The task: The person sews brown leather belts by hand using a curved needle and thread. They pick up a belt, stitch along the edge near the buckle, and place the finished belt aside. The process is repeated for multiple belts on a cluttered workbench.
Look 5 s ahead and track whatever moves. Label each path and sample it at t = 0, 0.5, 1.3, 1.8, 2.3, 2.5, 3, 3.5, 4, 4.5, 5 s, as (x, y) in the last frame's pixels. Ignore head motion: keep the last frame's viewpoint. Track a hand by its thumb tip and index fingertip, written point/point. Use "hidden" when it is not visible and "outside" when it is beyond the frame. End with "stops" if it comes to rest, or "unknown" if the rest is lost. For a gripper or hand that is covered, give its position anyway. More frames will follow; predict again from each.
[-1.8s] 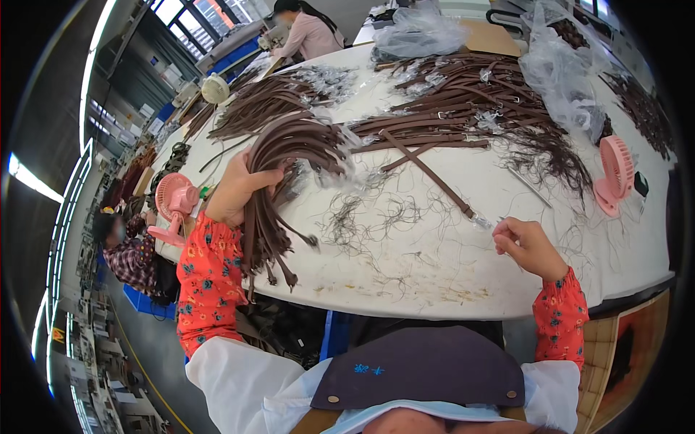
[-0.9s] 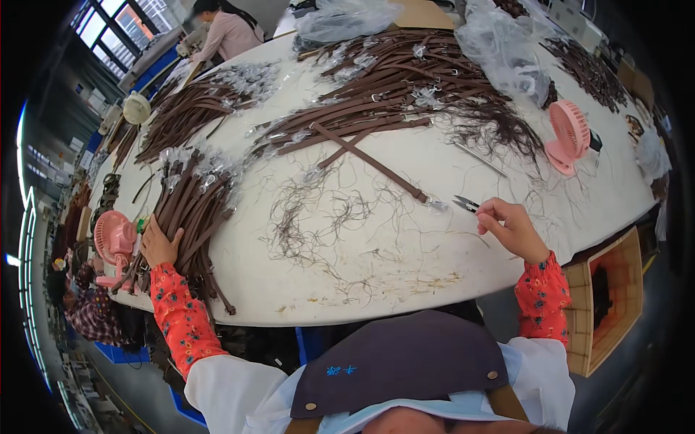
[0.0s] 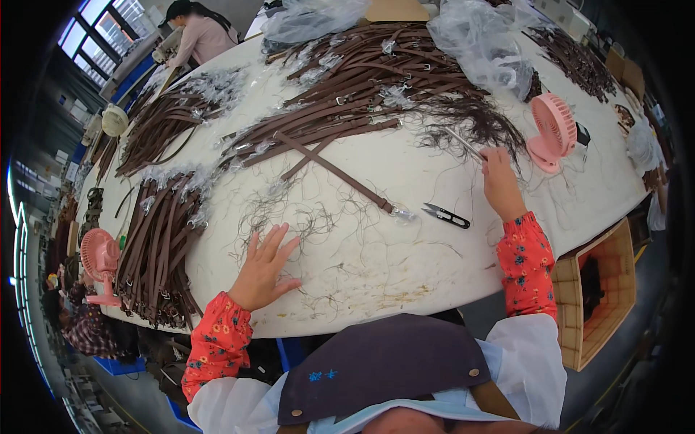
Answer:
silver pen-shaped tool: (466, 145) (454, 232) (388, 199) (523, 160) (484, 199) (446, 188) (376, 205) (398, 161) (489, 111) (368, 208) (343, 218)
single brown leather belt: (337, 171) (337, 171) (340, 157) (448, 104) (381, 181) (346, 185) (323, 270) (326, 272) (331, 253) (332, 228) (323, 227)
clump of loose threads: (288, 220) (299, 220) (355, 217) (441, 164) (401, 189) (401, 189) (334, 206) (427, 141) (463, 130) hidden hidden
left hand: (295, 279)/(291, 236) (284, 231)/(250, 197) (361, 242)/(342, 203) (434, 165)/(437, 147) (368, 193)/(374, 157) (327, 197)/(324, 180) (275, 253)/(266, 264) (274, 256)/(268, 263) (277, 237)/(272, 247) (327, 232)/(325, 215) (333, 211)/(348, 207)
right hand: (484, 166)/(483, 153) (459, 219)/(462, 205) (394, 188)/(399, 180) (485, 142)/(481, 130) (442, 191)/(431, 177) (431, 188)/(425, 176) (380, 218)/(366, 201) (421, 153)/(415, 147) (483, 124)/(480, 127) (385, 221)/(386, 216) (373, 234)/(374, 233)

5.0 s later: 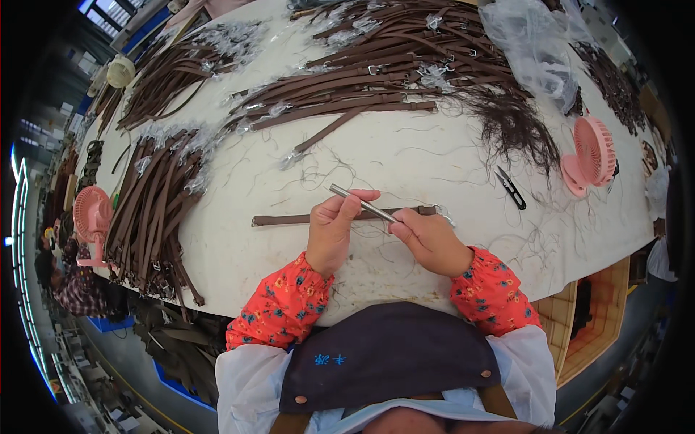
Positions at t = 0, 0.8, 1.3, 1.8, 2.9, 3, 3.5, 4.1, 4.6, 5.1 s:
silver pen-shaped tool: (364, 205) (399, 221) (437, 187) (434, 194) (426, 201) (426, 201) (433, 197) (422, 208) stops
left hand: (354, 196)/(371, 193) (381, 205)/(396, 210) (375, 228)/(384, 213) (375, 216)/(373, 214) (373, 214)/(371, 213) (373, 214)/(371, 213) (366, 234)/(366, 221) (361, 226)/(363, 211) stops
right hand: (393, 229)/(394, 226) (391, 244)/(387, 202) (433, 182)/(416, 182) (431, 183)/(414, 197) (415, 198)/(402, 214) (415, 198)/(402, 214) (422, 191)/(406, 204) (408, 208)/(396, 215) stops

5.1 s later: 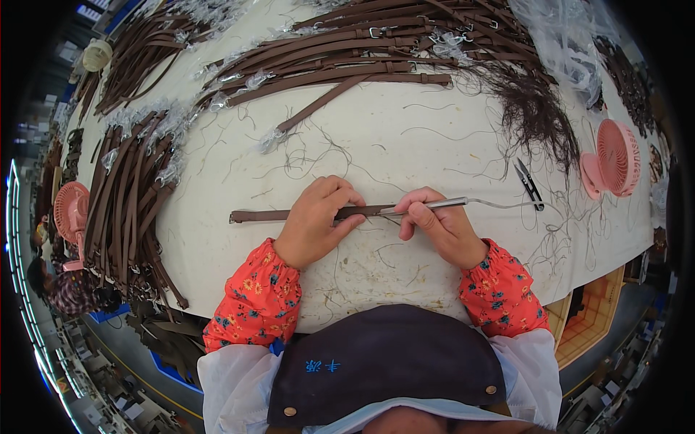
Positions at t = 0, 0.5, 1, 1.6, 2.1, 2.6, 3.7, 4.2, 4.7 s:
silver pen-shaped tool: (429, 205) (445, 202) (454, 194) (441, 205) (431, 212) (426, 213) (426, 213) (448, 208) (455, 187)
single brown leather belt: (337, 213) (339, 213) (343, 212) (345, 224) (339, 224) (338, 224) (338, 224) (339, 225) (350, 195)
left hand: (356, 220)/(358, 204) (358, 217)/(361, 205) (366, 226)/(360, 217) (371, 218)/(375, 213) (363, 202)/(361, 202) (362, 203)/(362, 205) (363, 206)/(363, 209) (324, 205)/(328, 179) (308, 212)/(304, 199)
right hand: (413, 206)/(399, 212) (431, 202)/(417, 200) (446, 189)/(427, 187) (435, 197)/(413, 209) (419, 210)/(401, 214) (412, 213)/(397, 216) (412, 213)/(396, 216) (423, 211)/(418, 204) (441, 199)/(445, 193)

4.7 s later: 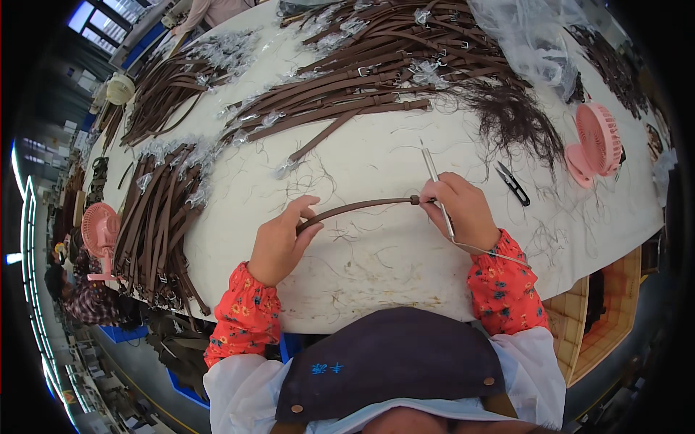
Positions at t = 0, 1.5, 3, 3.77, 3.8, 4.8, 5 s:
silver pen-shaped tool: (438, 193) (502, 155) (439, 187) (437, 185) (438, 186) (439, 185) (445, 179)
single brown leather belt: (350, 207) (374, 166) (157, 208) hidden hidden hidden hidden
left hand: (316, 225)/(313, 214) (277, 236)/(281, 229) (134, 235)/(121, 224) (278, 168)/(258, 146) (283, 173)/(265, 149) (301, 130)/(304, 95) (316, 121)/(317, 77)
right hand: (428, 205)/(429, 199) (483, 154)/(486, 154) (425, 194)/(423, 187) (425, 193)/(422, 185) (426, 193)/(423, 185) (421, 186)/(416, 179) (429, 178)/(423, 173)

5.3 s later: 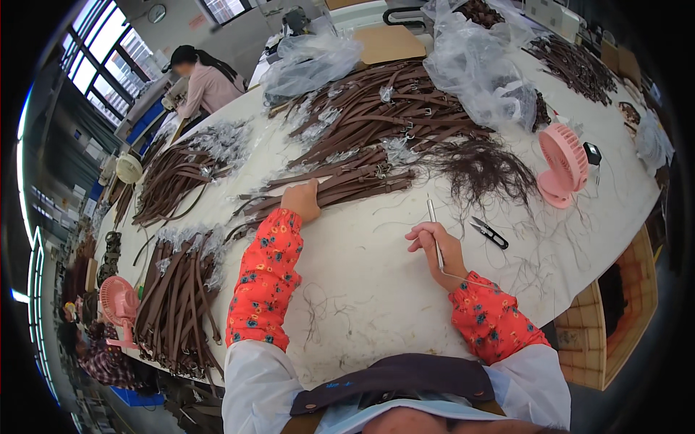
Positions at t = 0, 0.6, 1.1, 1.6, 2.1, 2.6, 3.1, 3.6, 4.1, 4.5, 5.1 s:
silver pen-shaped tool: (435, 233) (466, 214) (459, 217) (481, 205) (455, 212) (412, 230) (407, 231) (421, 230) (451, 210) (449, 210) (445, 214)
bundle of brown buckled belts: (328, 190) (322, 198) (327, 189) (282, 156) (333, 272) (332, 276) (335, 284) (326, 288) (326, 276) (334, 270) (340, 270)
left hand: (313, 207)/(313, 188) (311, 205)/(318, 189) (317, 207)/(316, 184) (271, 173)/(263, 148) (313, 275)/(316, 249) (357, 284)/(347, 242) (378, 290)/(367, 243) (313, 313)/(293, 267) (302, 272)/(298, 249) (270, 271)/(267, 260) (279, 287)/(274, 265)
right hand: (422, 234)/(416, 231) (455, 209)/(446, 205) (447, 212)/(440, 209) (472, 198)/(461, 192) (442, 208)/(439, 202) (402, 226)/(400, 219) (396, 230)/(392, 227) (411, 227)/(404, 226) (438, 203)/(429, 202) (437, 205)/(428, 204) (432, 209)/(423, 208)

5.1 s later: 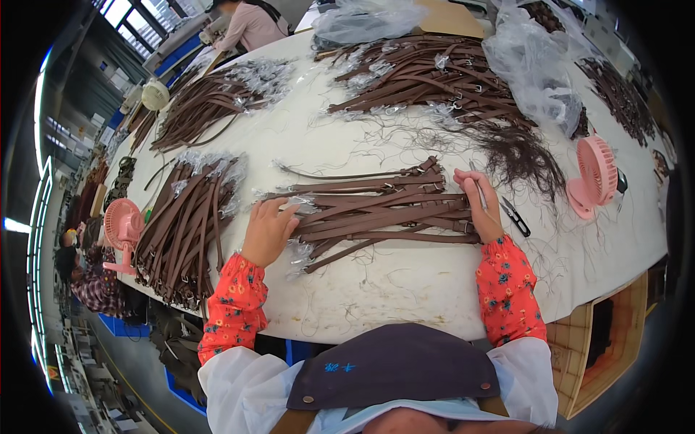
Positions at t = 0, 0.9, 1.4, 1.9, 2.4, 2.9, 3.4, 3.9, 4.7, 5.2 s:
silver pen-shaped tool: (479, 188) (482, 184) (486, 184) (490, 184) (486, 187) (485, 190) (489, 187) (493, 185) (494, 178) (469, 187)
bundle of brown buckled belts: (375, 213) (395, 203) stops
small bunch of brown belts: (396, 103) (396, 103) (399, 97) (320, 59) (345, 174) (388, 128) (286, 68) (437, 99) (400, 126) (397, 169)
left hand: (299, 225)/(299, 202) (416, 110)/(415, 80) (406, 92)/(414, 77) (337, 61)/(346, 48) (331, 169)/(368, 157) (404, 134)/(392, 124) (314, 36)/(310, 33) (449, 98)/(465, 89) (388, 123)/(407, 118) (396, 171)/(423, 159)
right hand: (468, 179)/(459, 176) (472, 178)/(466, 173) stops

